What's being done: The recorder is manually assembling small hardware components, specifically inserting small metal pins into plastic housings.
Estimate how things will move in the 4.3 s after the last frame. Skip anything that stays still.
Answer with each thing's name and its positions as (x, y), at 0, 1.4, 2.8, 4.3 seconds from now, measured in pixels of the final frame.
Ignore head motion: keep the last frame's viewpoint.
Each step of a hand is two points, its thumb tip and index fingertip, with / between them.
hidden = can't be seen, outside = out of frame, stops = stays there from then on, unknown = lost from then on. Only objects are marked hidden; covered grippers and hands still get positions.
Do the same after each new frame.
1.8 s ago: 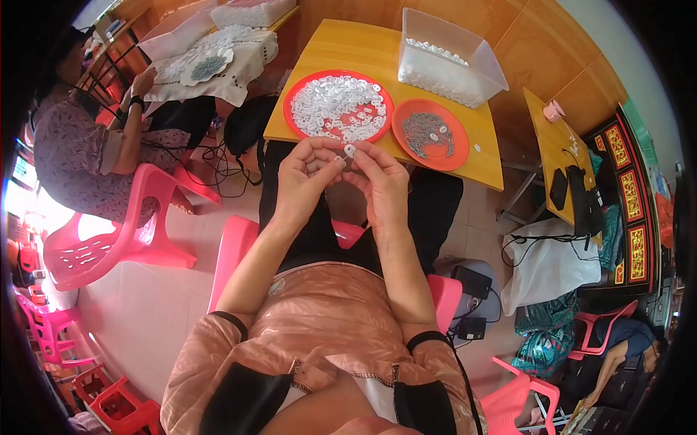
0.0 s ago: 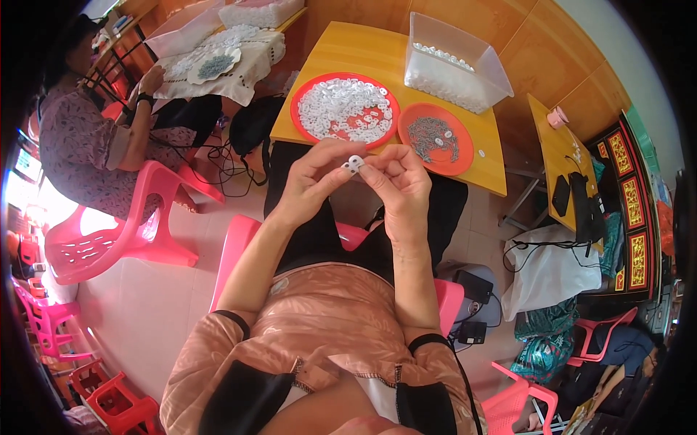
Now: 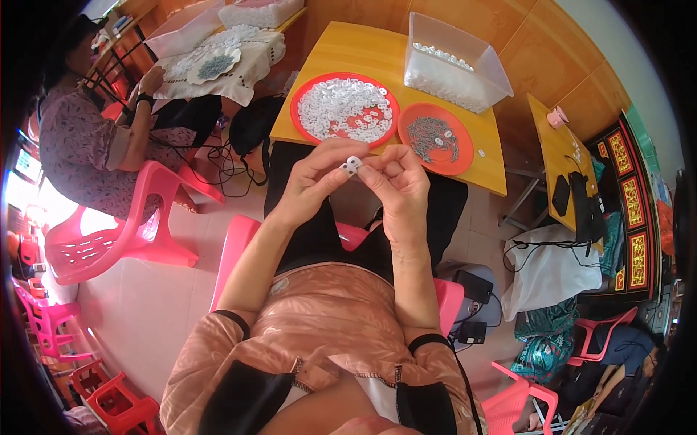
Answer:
left hand: (353, 170)/(359, 151) (354, 169)/(352, 167) (347, 172)/(360, 156) (338, 161)/(363, 163)
right hand: (369, 168)/(379, 157) (371, 168)/(369, 154) (366, 167)/(354, 171) (343, 178)/(357, 173)

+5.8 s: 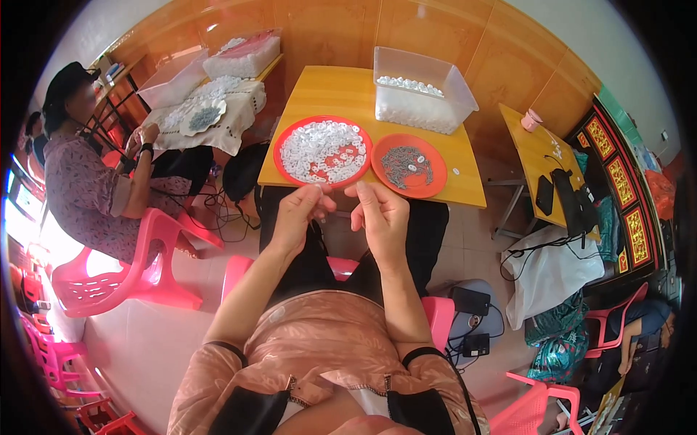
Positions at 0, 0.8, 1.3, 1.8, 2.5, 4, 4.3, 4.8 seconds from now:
left hand: (315, 187)/(329, 187) (361, 128)/(357, 126) (331, 162)/(328, 159) (330, 163)/(327, 160) (332, 164)/(330, 161) (335, 160)/(337, 157) (333, 162)/(331, 158) (344, 178)/(346, 177)
right hand: (363, 186)/(351, 197) (439, 177)/(420, 182) (404, 179)/(388, 188) unknown

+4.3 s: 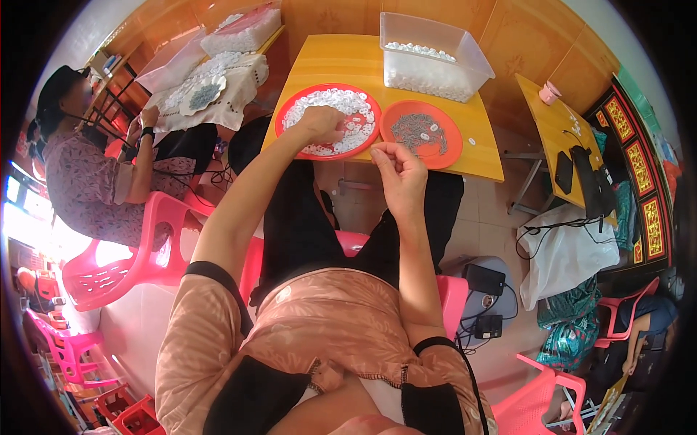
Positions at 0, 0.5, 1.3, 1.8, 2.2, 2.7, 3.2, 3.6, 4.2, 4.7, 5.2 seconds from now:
small white plastic insert: hidden (352, 147) (332, 170) (320, 160) (321, 162) (326, 168) (323, 171) (322, 172) (322, 175) (300, 157) (289, 152)
left hand: (340, 132)/(338, 128) (350, 149)/(352, 148) (329, 173)/(330, 161) (317, 166)/(324, 156) (312, 164)/(320, 157) (324, 172)/(328, 159) (324, 173)/(326, 158) (325, 176)/(321, 150) (324, 178)/(318, 157) (302, 161)/(292, 141) (288, 155)/(284, 144)
right hand: (378, 152)/(377, 149) (372, 152)/(371, 149) (355, 158)/(348, 157) (333, 171)/(329, 167) (331, 174)/(326, 174) (340, 167)/(335, 165) (338, 168)/(332, 167) (338, 172)/(336, 170) (334, 175)/(334, 172) (358, 150)/(356, 147) (340, 160)/(337, 156)

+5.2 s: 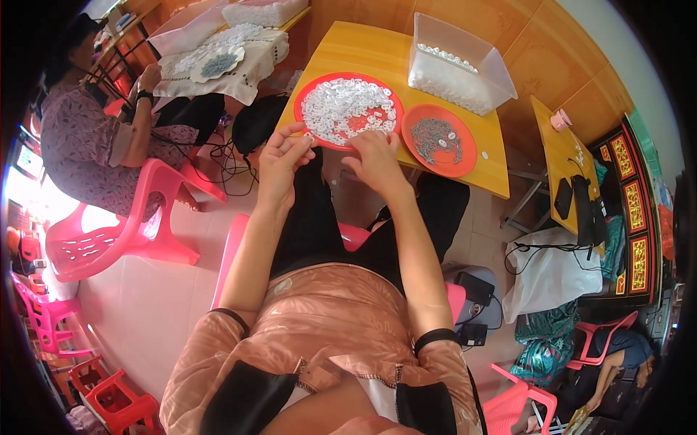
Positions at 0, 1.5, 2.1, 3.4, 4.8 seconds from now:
small white plastic insert: (309, 136) (325, 148) (343, 155) hidden hidden
white oval plastic housing: hidden hidden (360, 154) (356, 158) (342, 170)
left hand: (309, 139)/(305, 127) (321, 149)/(321, 137) (340, 156)/(337, 139) (352, 166)/(345, 144) (339, 175)/(356, 162)
right hand: (356, 152)/(354, 148) (356, 126)/(359, 125) (371, 150)/(362, 144) (371, 161)/(365, 151) (357, 169)/(346, 181)

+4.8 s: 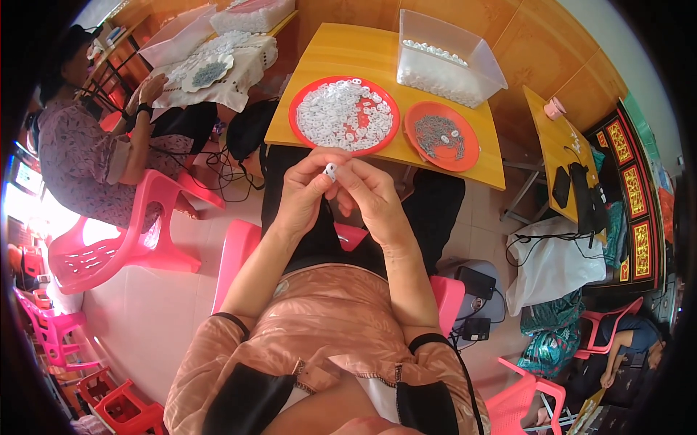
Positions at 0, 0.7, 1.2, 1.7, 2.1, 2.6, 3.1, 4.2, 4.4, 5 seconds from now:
left hand: (326, 175)/(343, 162) (324, 176)/(348, 162) (329, 173)/(355, 161) (331, 163)/(357, 161) (325, 159)/(352, 152) (332, 163)/(355, 151) (326, 160)/(346, 149) (336, 110)/(319, 68) (229, 238)/(204, 156) (275, 341)/(249, 275)
right hand: (344, 169)/(334, 182) (331, 186)/(340, 177) (333, 186)/(342, 173) (328, 181)/(346, 178) (334, 176)/(345, 174) (351, 164)/(340, 180) (357, 159)/(343, 169) (451, 142)/(430, 150) (434, 139)/(414, 148) (449, 141)/(428, 149)

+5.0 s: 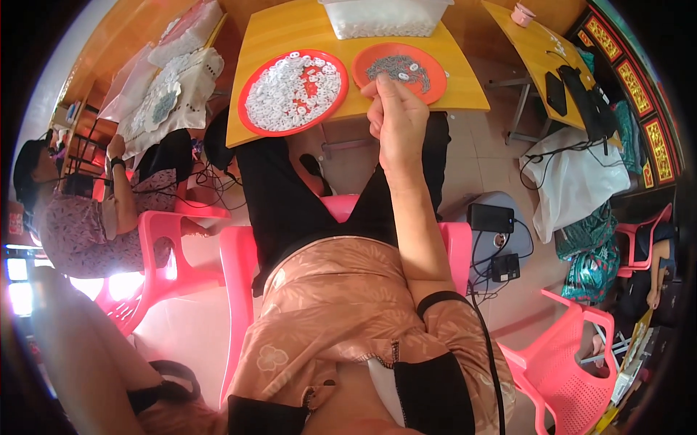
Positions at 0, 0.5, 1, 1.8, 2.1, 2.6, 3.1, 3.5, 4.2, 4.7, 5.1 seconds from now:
left hand: (165, 349)/(125, 303) (210, 399)/(168, 374) (234, 431)/(202, 428) outside (293, 420)/(284, 423) outside (287, 422)/(309, 416) (243, 234)/(252, 228) (312, 100)/(307, 98) (319, 102)/(320, 101) (322, 99)/(314, 95)
right hand: (386, 76)/(368, 93) (387, 74)/(367, 91) (384, 77)/(367, 94) (435, 74)/(419, 85) (466, 81)/(451, 86) (411, 93)/(414, 90) (406, 90)/(408, 89) (408, 88)/(415, 88) (413, 83)/(419, 86) (392, 89)/(399, 94) (381, 89)/(388, 94)

